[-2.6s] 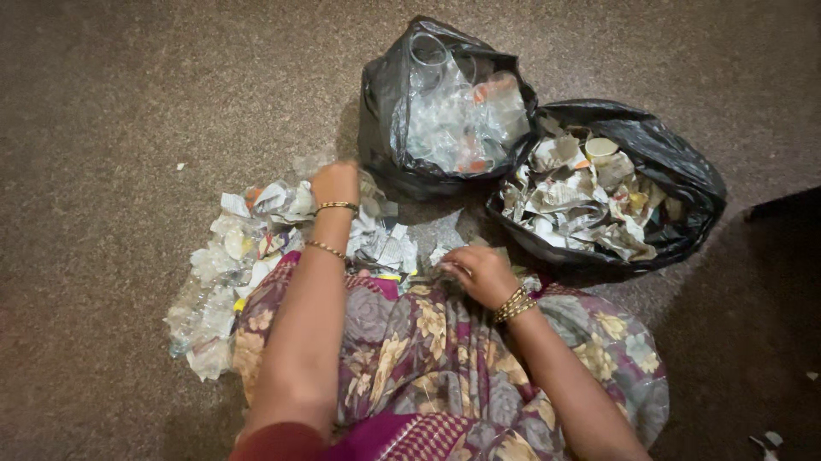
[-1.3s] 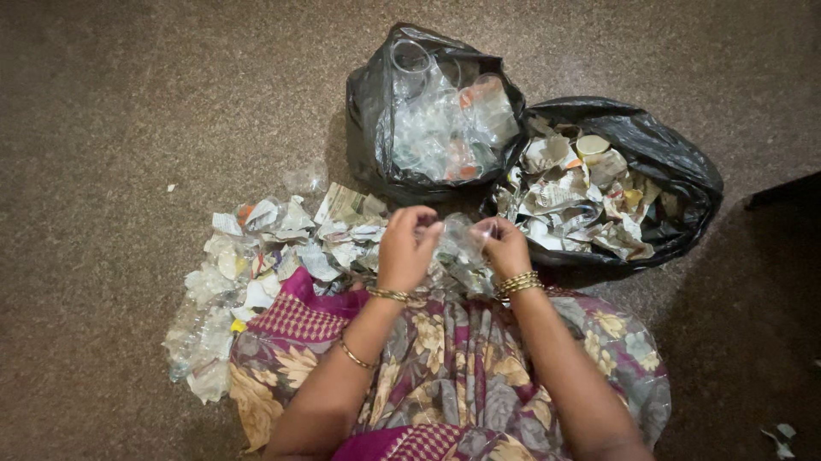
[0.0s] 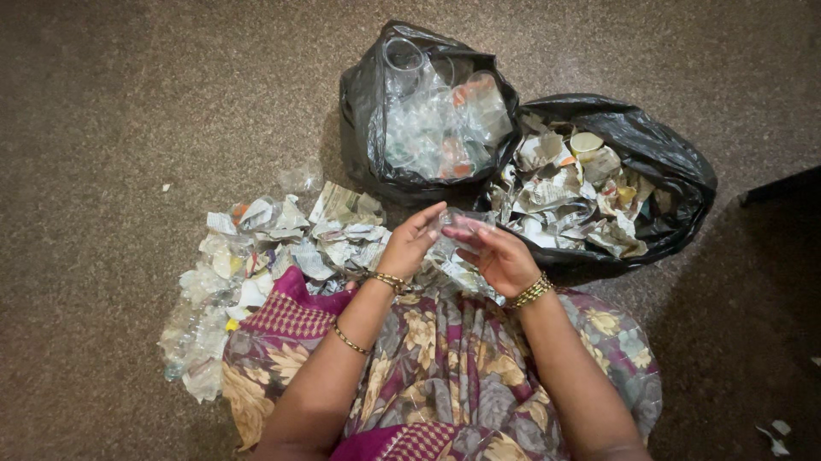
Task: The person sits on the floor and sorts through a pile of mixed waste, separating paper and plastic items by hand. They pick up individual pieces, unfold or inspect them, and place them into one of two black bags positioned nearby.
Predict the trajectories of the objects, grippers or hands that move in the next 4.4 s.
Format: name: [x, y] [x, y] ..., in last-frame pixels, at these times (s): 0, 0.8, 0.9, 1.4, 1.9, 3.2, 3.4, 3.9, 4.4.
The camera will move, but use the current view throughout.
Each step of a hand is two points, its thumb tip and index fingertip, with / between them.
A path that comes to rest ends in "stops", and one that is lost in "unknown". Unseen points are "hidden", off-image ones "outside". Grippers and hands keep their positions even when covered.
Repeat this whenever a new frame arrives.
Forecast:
clear plastic cup: [459, 227] [454, 230] [452, 226] [452, 229] [459, 233] [457, 233] [454, 237] [449, 242] [463, 242]
left hand: [437, 235]/[442, 206] [435, 228]/[434, 219] [435, 233]/[430, 220] [436, 243]/[435, 207] [440, 247]/[444, 203] [459, 252]/[443, 218] [453, 242]/[447, 225] [435, 246]/[435, 234] [464, 267]/[456, 222]
right hand: [484, 228]/[460, 219] [459, 250]/[455, 238] [461, 246]/[460, 238] [470, 231]/[465, 231] [476, 239]/[463, 226] [472, 237]/[475, 212] [470, 238]/[476, 223] [470, 235]/[465, 213] [475, 235]/[479, 206]

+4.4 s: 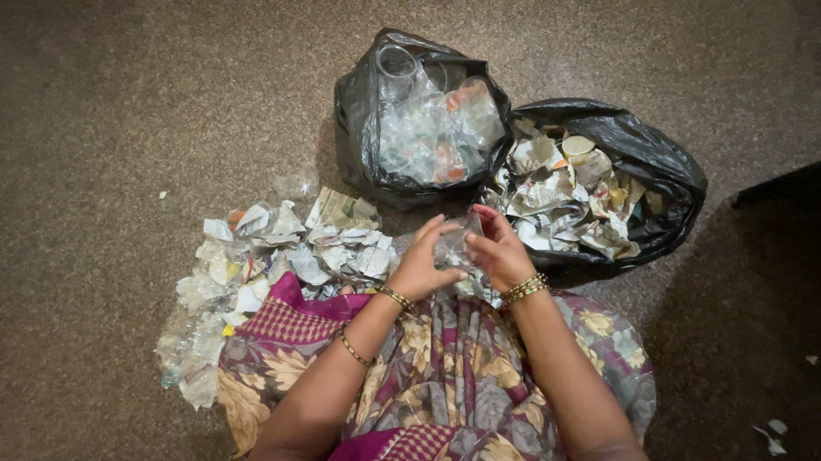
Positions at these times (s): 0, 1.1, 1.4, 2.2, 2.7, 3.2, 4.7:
clear plastic cup: [458, 243] [457, 241] [459, 232] [478, 204] [417, 85] hidden hidden
left hand: [459, 269]/[451, 224] [437, 245]/[444, 237] [458, 245]/[442, 213] [414, 193]/[407, 172] [375, 177]/[341, 155] [378, 180]/[355, 154] outside
right hand: [470, 237]/[474, 208] [475, 233]/[468, 217] [474, 243]/[480, 208] [490, 221]/[510, 181] [406, 110]/[430, 56] [384, 137]/[390, 92] [484, 292]/[486, 258]

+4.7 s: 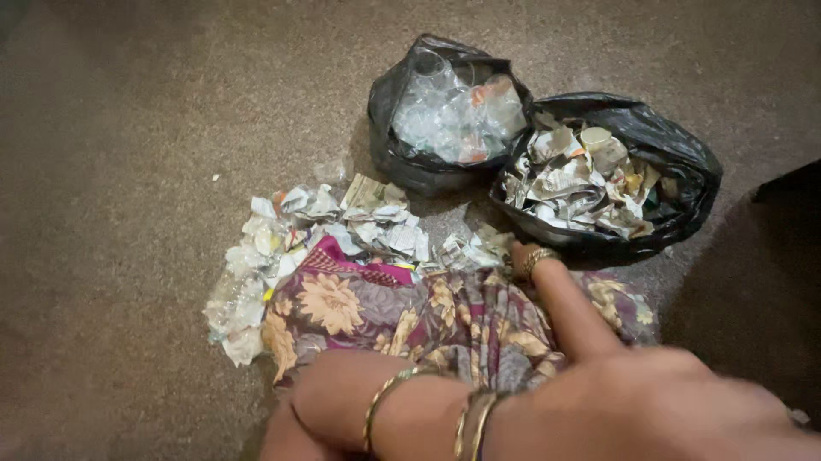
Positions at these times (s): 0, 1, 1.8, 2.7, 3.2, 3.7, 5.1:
newspaper piece with yellow rectangle: hidden [478, 202] [432, 214] [489, 205] [477, 216] stops
left hand: [630, 445]/[664, 394] [367, 400]/[383, 382] [420, 205]/[423, 197] [454, 214]/[464, 211] [474, 240]/[475, 236] [472, 235]/[471, 234] [461, 230]/[462, 223]
right hand: [505, 275]/[508, 244] [499, 216]/[495, 197] [478, 230]/[475, 217] [492, 218]/[490, 204] [480, 224]/[479, 212] [523, 200]/[517, 194] [527, 201]/[518, 192]

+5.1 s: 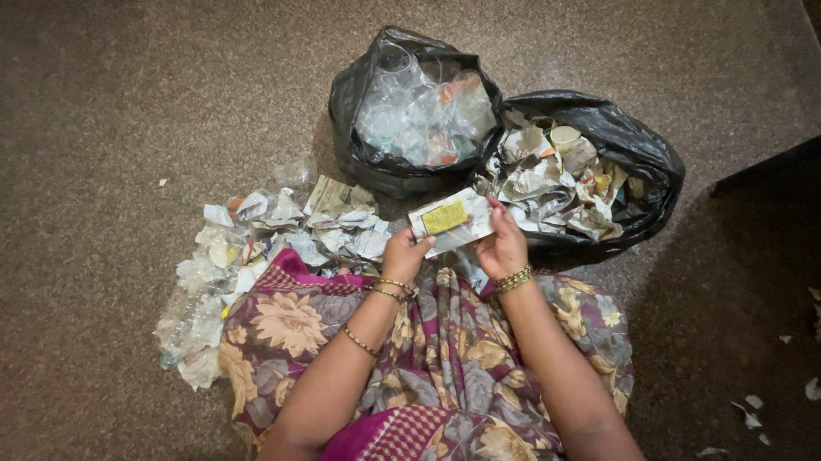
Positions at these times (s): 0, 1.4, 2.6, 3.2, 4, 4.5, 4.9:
newspaper piece with yellow rectangle: [452, 220] [437, 228] hidden hidden hidden hidden hidden
clear plastic cup: hidden hidden hidden [445, 241] [439, 230] [434, 227] [440, 238]
left hand: [433, 238]/[433, 231] [412, 227]/[408, 216] [416, 231]/[411, 223] [433, 231]/[446, 222] [426, 242]/[423, 215] [423, 239]/[417, 209] [453, 257]/[447, 220]
right hand: [499, 208]/[490, 199] [458, 224]/[457, 219] [458, 254]/[457, 232] [457, 238]/[455, 218] [454, 234]/[463, 228] [437, 247]/[433, 237] [460, 228]/[444, 223]

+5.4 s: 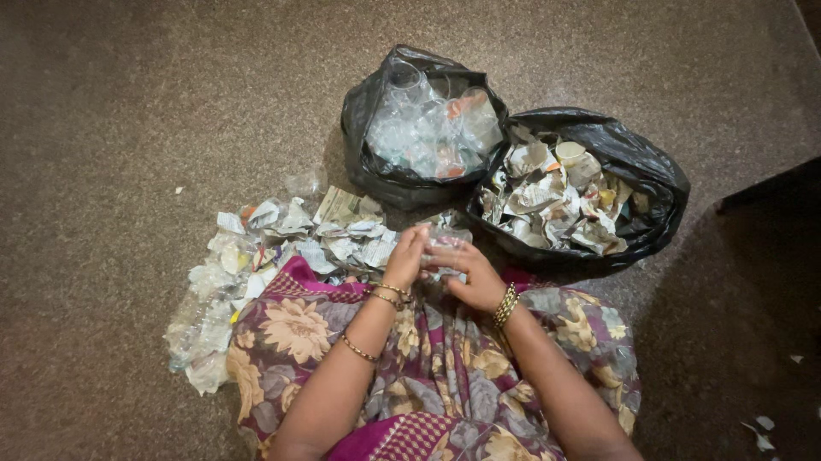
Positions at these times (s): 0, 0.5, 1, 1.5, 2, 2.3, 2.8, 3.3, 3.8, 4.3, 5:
left hand: [420, 231]/[428, 228] [435, 239]/[438, 221] [430, 239]/[437, 228] [432, 244]/[420, 223] [448, 248]/[441, 230] [442, 248]/[439, 237] [442, 253]/[439, 230] [444, 253]/[437, 231] [437, 247]/[438, 237] [445, 265]/[443, 229] [430, 252]/[428, 232]
right hand: [448, 276]/[433, 259] [468, 248]/[448, 239] [450, 264]/[439, 257] [447, 261]/[454, 236] [465, 250]/[470, 234] [463, 256]/[467, 249] [457, 255]/[463, 223] [467, 248]/[465, 234] [459, 268]/[460, 233] [468, 249]/[468, 227] [450, 274]/[452, 239]

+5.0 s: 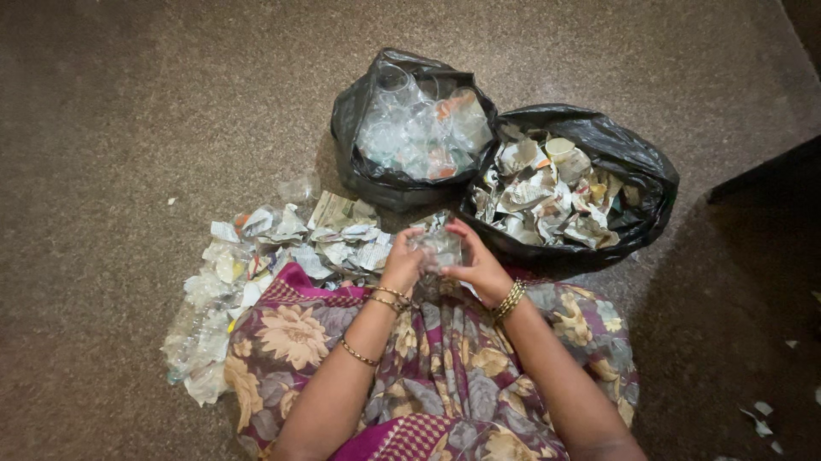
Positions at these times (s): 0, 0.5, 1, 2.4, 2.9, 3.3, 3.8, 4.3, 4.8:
clear plastic cup: [437, 247] [471, 197] [461, 124] hidden hidden hidden hidden hidden hidden
crumpled paper scrap with yellow-green stripe: hidden [449, 242] [449, 242] [458, 256] [446, 248] [459, 231] [466, 247] [464, 250] [459, 240]
left hand: [425, 251]/[422, 232] [473, 281]/[462, 274] [485, 373]/[475, 339] [451, 271]/[448, 235] [438, 248]/[433, 235] [453, 255]/[448, 248] [451, 260]/[452, 255] [447, 260]/[445, 255] [440, 253]/[440, 249]
right hand: [446, 273]/[447, 238] [469, 218]/[487, 177] [460, 132]/[483, 111] [465, 248]/[467, 242] [452, 258]/[448, 258] [468, 242]/[459, 243] [455, 251]/[450, 243] [495, 227]/[491, 222] [443, 256]/[438, 259]

